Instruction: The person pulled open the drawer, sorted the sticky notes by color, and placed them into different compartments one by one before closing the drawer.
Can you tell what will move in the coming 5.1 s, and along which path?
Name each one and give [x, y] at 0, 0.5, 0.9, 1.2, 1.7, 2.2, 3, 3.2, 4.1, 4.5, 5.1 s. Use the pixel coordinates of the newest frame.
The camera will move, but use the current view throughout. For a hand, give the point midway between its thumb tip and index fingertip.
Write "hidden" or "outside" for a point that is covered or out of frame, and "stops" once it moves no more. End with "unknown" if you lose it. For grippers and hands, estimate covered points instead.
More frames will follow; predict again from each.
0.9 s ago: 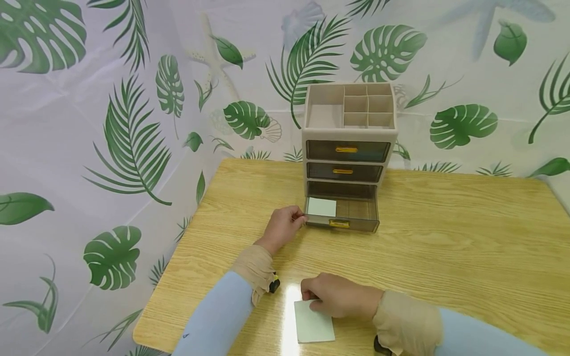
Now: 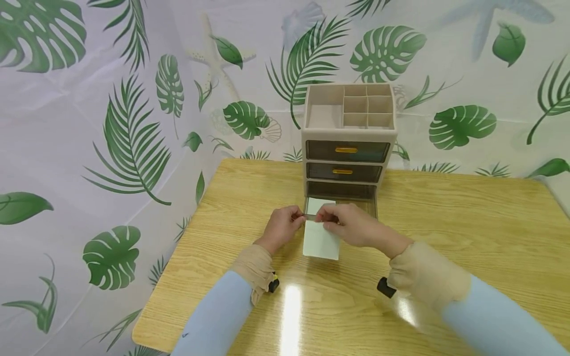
pale green sticky note pad: [322, 240] [324, 199] [323, 197] [323, 201] [321, 204] stops
right hand: [326, 221] [331, 185] [331, 183] [329, 186] [326, 191] [326, 194] [329, 200] [331, 198] [381, 210] [377, 223] [376, 221]

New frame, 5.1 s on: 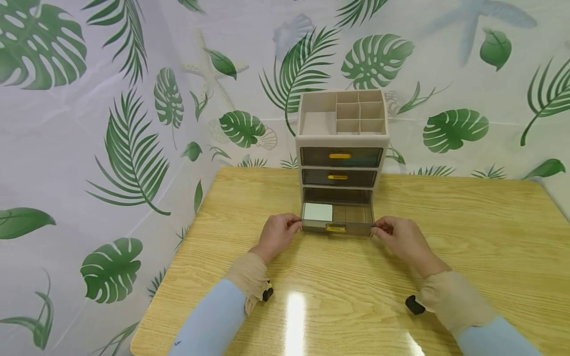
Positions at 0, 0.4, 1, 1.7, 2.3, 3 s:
pale green sticky note pad: [318, 212] [319, 210] [319, 203] [318, 196] hidden hidden
translucent drawer with yellow handle: [337, 221] [338, 218] [338, 210] [337, 204] [337, 199] hidden
left hand: [310, 220] [311, 218] [312, 210] [312, 202] [312, 197] unknown
right hand: [374, 226] [375, 221] [375, 213] [374, 205] [373, 200] unknown

